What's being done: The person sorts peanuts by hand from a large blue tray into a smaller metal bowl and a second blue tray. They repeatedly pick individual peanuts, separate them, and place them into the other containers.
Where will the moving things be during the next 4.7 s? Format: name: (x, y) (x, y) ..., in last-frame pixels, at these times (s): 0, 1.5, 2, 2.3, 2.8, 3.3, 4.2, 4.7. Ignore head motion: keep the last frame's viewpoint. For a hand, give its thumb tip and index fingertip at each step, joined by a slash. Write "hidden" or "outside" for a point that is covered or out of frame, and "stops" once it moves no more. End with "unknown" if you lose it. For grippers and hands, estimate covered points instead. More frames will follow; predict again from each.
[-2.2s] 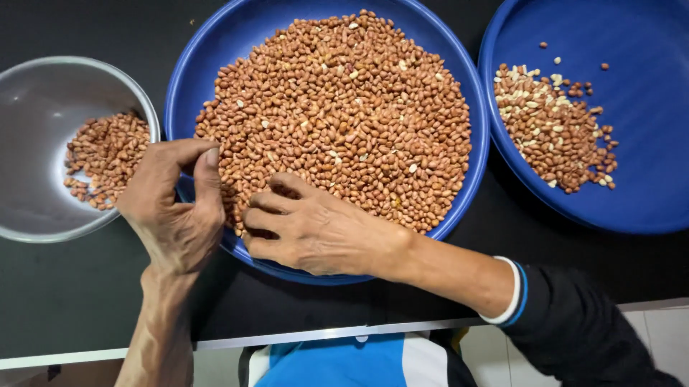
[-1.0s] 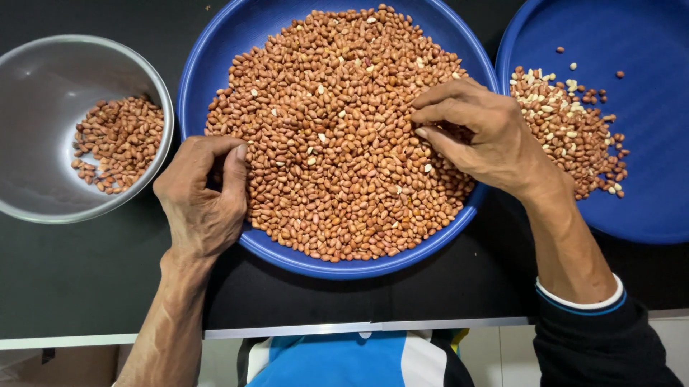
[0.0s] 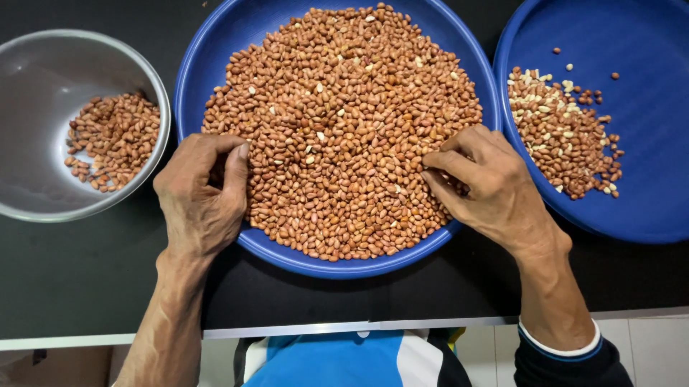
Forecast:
yellowish-brown peanut: hidden hidden (454, 202) (479, 192) hidden hidden hidden hidden
right hand: (426, 170)/(428, 161) (424, 184)/(424, 178) (461, 199)/(459, 189) (482, 194)/(480, 186) (567, 133)/(571, 121) (390, 225)/(397, 224) (393, 217)/(387, 211) (309, 158)/(306, 154)

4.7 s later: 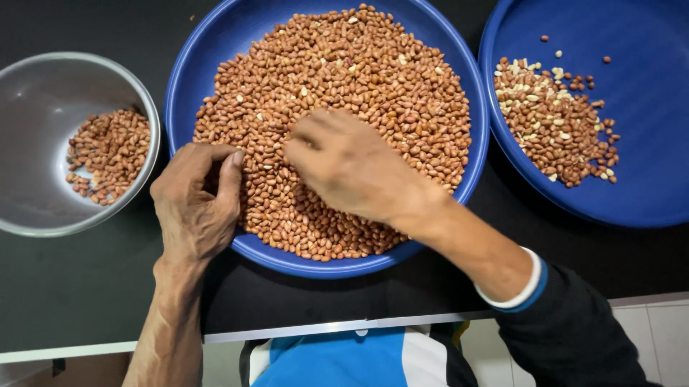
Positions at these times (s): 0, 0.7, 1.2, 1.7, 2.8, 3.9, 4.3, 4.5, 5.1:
pale split peanut: (287, 164) (287, 164) (287, 164) hidden (374, 155) hidden hidden hidden hidden
left hand: (233, 152)/(238, 160) (234, 149)/(240, 155) (247, 152)/(248, 154) (243, 151)/(247, 154) (241, 151)/(246, 157) (234, 154)/(239, 160) (247, 162)/(247, 157) (262, 167)/(265, 161) (280, 174)/(282, 170)
right hand: (298, 161)/(295, 157) (301, 157)/(288, 158) (311, 167)/(294, 170) (300, 169)/(282, 173) (379, 149)/(368, 132) (455, 137)/(465, 119) (583, 104)/(588, 87) (471, 136)/(476, 118) (391, 163)/(383, 149)

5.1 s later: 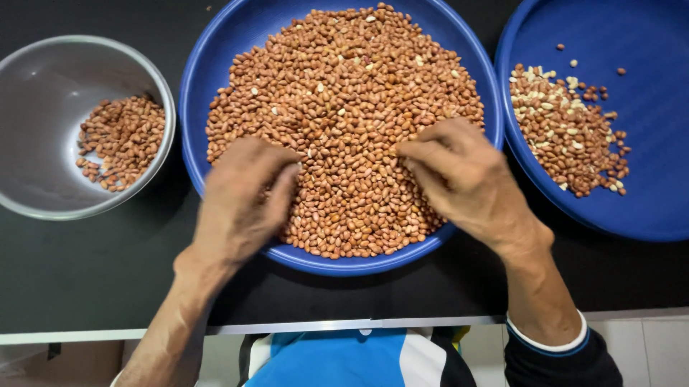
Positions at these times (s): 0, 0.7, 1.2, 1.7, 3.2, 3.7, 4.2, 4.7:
left hand: (295, 169)/(297, 165) (351, 177)/(344, 178) (348, 179)/(346, 175) (374, 185)/(368, 190) (299, 168)/(299, 173) stops
right hand: (406, 164)/(399, 149) (410, 172)/(408, 168) (412, 179)/(409, 168) (408, 167)/(407, 158) (398, 148)/(399, 143) (438, 126)/(443, 128) (424, 149)/(430, 154) (446, 144)/(456, 134)

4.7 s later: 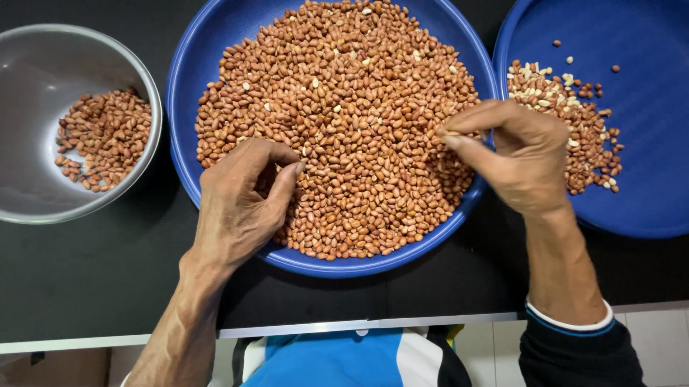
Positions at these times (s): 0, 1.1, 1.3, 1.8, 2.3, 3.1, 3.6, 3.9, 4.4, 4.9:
left hand: (293, 164)/(296, 168) (297, 162)/(299, 163) (297, 162)/(299, 165) (295, 162)/(297, 164) (259, 158)/(261, 155) (400, 167)/(398, 170) (427, 163)/(437, 160) (378, 151)/(389, 147) (124, 114)/(129, 104) (240, 143)/(239, 133)
right hand: (445, 140)/(455, 130) (509, 142)/(510, 130) (445, 178)/(447, 158) (445, 160)/(444, 156) (442, 162)/(439, 147) (572, 119)/(573, 116) (554, 125)/(558, 117) (532, 138)/(535, 125) (422, 171)/(419, 163) (485, 152)/(489, 148)

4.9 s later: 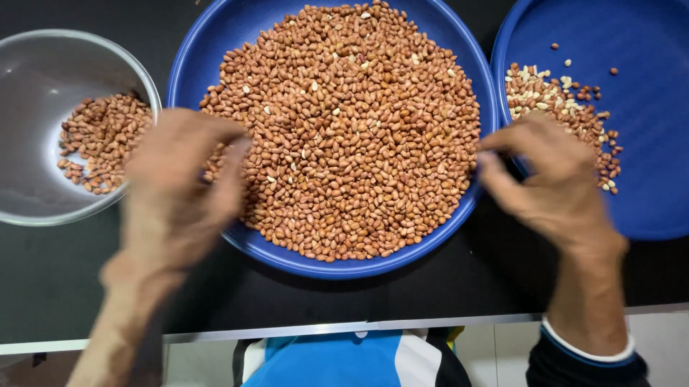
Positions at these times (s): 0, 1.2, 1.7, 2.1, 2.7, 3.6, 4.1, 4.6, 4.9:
left hand: (243, 144)/(242, 134) (367, 185)/(361, 182) (385, 184)/(374, 190) (236, 153)/(252, 135) (231, 134)/(229, 118) (329, 189)/(331, 184) (293, 170)/(297, 167) (305, 177)/(309, 174) (300, 178)/(305, 173)
right hand: (484, 152)/(488, 148) (430, 176)/(428, 162) (492, 165)/(500, 158) (596, 132)/(602, 127) (423, 206)/(418, 189) (371, 232)/(366, 216) (400, 177)/(396, 159) (397, 222)/(395, 213) (389, 215)/(399, 220)

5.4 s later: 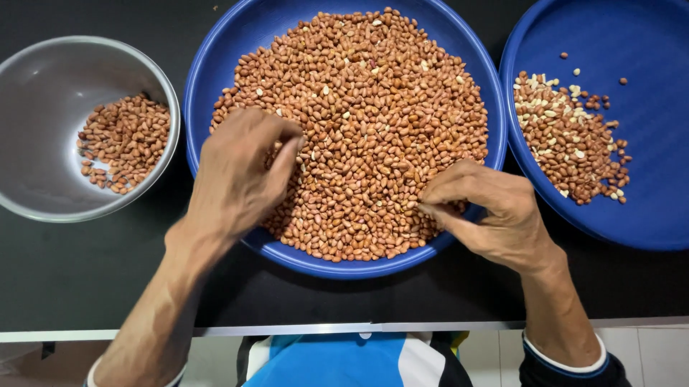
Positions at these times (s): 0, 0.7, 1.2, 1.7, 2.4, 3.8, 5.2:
small reddish-brown peanut: (420, 204) (433, 181) hidden hidden hidden hidden hidden
left hand: (296, 140)/(295, 141) (338, 117)/(332, 114) (324, 119)/(319, 116) (383, 132)/(376, 133) (368, 144)/(365, 138) (384, 139)/(390, 155) (341, 217)/(345, 218)
right hand: (419, 211)/(425, 201) (432, 180)/(442, 174) (412, 136)/(410, 121) (406, 134)/(406, 122) (423, 149)/(420, 131) (386, 153)/(390, 141) (429, 108)/(434, 98)

